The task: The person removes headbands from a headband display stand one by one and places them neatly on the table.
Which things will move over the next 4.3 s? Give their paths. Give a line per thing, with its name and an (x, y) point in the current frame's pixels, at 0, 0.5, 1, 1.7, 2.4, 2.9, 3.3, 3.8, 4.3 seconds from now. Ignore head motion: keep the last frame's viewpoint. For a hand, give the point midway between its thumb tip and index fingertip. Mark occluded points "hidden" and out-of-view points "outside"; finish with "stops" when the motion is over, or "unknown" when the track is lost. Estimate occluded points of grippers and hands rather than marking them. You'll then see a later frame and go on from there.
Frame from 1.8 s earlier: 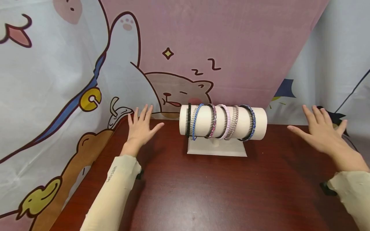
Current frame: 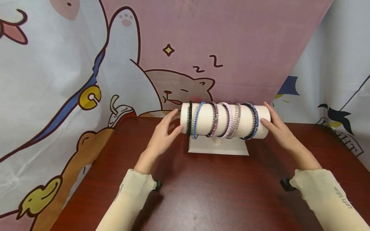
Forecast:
black toothed headband: (190, 118) (190, 118) (190, 118) (188, 117) (182, 117) (178, 117) (173, 118) (165, 121) (160, 124)
left hand: (184, 117) (190, 121) (190, 120) (190, 119) (185, 117) (181, 117) (174, 117) (168, 120) (163, 126)

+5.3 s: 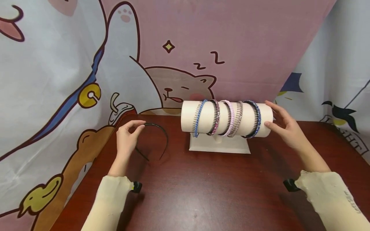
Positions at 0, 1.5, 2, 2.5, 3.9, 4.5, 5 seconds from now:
black toothed headband: (156, 131) (165, 119) stops
left hand: (148, 123) (156, 120) (159, 121) (160, 121) (154, 118) (152, 114) (152, 114)

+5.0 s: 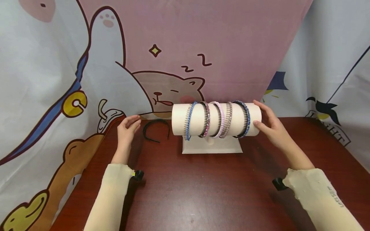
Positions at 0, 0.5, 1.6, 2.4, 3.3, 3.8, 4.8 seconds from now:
left hand: (142, 118) (142, 123) (166, 139) (187, 145) (195, 146) (198, 145) (193, 143)

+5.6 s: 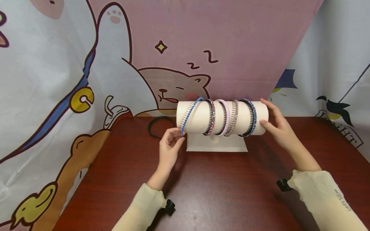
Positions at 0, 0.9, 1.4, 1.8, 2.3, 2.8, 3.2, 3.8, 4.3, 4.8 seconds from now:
light blue beaded headband: (189, 114) (175, 110) (165, 107) (160, 110) (150, 112) (143, 114) (138, 116) (131, 119) (130, 121) (132, 123)
left hand: (186, 134) (174, 127) (159, 125) (151, 126) (140, 128) (133, 130) (127, 131) (122, 134) stops

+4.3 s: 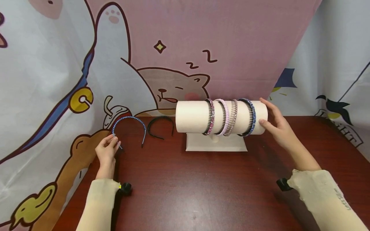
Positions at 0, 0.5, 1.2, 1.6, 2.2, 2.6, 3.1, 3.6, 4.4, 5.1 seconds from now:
left hand: (120, 136) (121, 136) (121, 138) (120, 137) (122, 132) (128, 130) (137, 128) (147, 127) (162, 126) (181, 127)

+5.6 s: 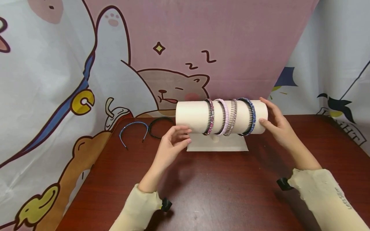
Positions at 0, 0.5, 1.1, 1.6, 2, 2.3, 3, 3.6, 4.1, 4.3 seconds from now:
left hand: (194, 135) (202, 140) (207, 142) (211, 142) (214, 142) (217, 141) stops

